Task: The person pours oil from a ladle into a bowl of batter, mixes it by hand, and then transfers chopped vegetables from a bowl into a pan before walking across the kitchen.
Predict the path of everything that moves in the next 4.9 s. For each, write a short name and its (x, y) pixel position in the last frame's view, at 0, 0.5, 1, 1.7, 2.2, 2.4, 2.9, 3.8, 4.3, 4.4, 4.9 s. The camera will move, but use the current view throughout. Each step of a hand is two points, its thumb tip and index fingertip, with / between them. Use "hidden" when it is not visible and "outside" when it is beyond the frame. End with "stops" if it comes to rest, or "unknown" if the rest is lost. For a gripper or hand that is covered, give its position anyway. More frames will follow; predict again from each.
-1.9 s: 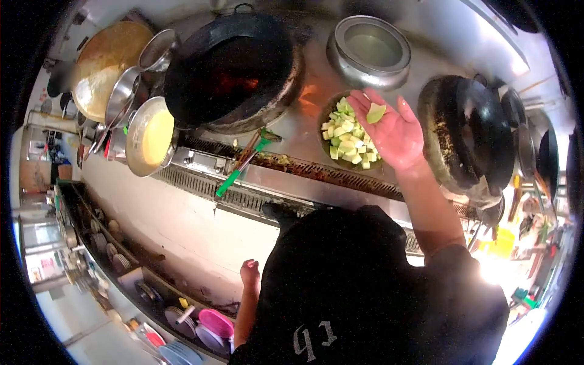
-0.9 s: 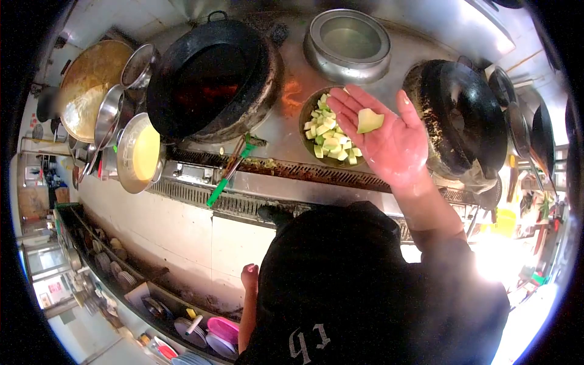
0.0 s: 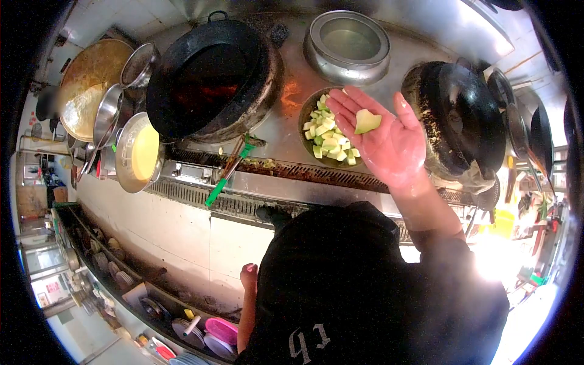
right hand: (401, 94)/(349, 89) (390, 110)/(348, 91) (365, 122)/(351, 102) (376, 99)/(359, 109) (372, 101)/(353, 112) (371, 98)/(356, 111) (367, 96)/(360, 100) (324, 151)/(320, 126) (336, 125)/(333, 108) (340, 127)/(340, 106) (349, 159)/(357, 124)

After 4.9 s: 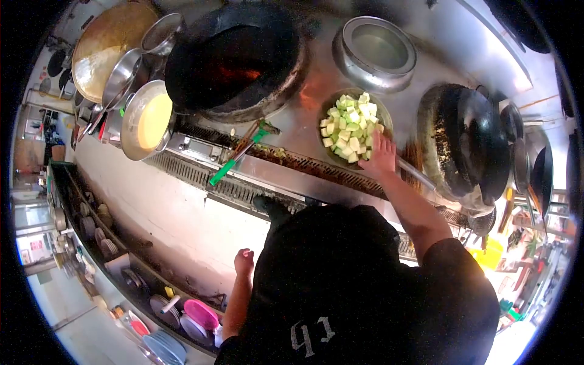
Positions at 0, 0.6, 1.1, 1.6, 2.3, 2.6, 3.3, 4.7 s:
left hand: (252, 252)/(249, 250) (253, 254)/(249, 252) (254, 253)/(250, 251) (253, 254)/(249, 253) (254, 255)/(250, 254) (251, 255)/(249, 254) (249, 269)/(247, 269) (179, 282)/(182, 282)
right hand: (361, 161)/(376, 129) (366, 145)/(366, 127) (358, 136)/(361, 112) (352, 156)/(355, 139) (358, 143)/(358, 131) (355, 143)/(355, 131) (301, 149)/(298, 139) (200, 182)/(201, 179)

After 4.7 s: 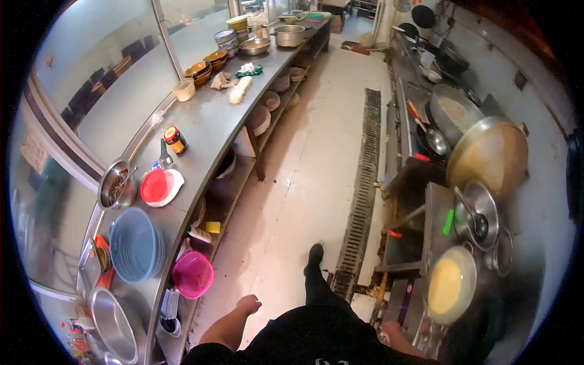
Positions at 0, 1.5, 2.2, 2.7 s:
left hand: (260, 304)/(256, 300) (340, 169)/(339, 169) (344, 332)/(348, 329) outside
right hand: (382, 330)/(384, 330) (296, 298)/(295, 298) (221, 351)/(219, 347) outside

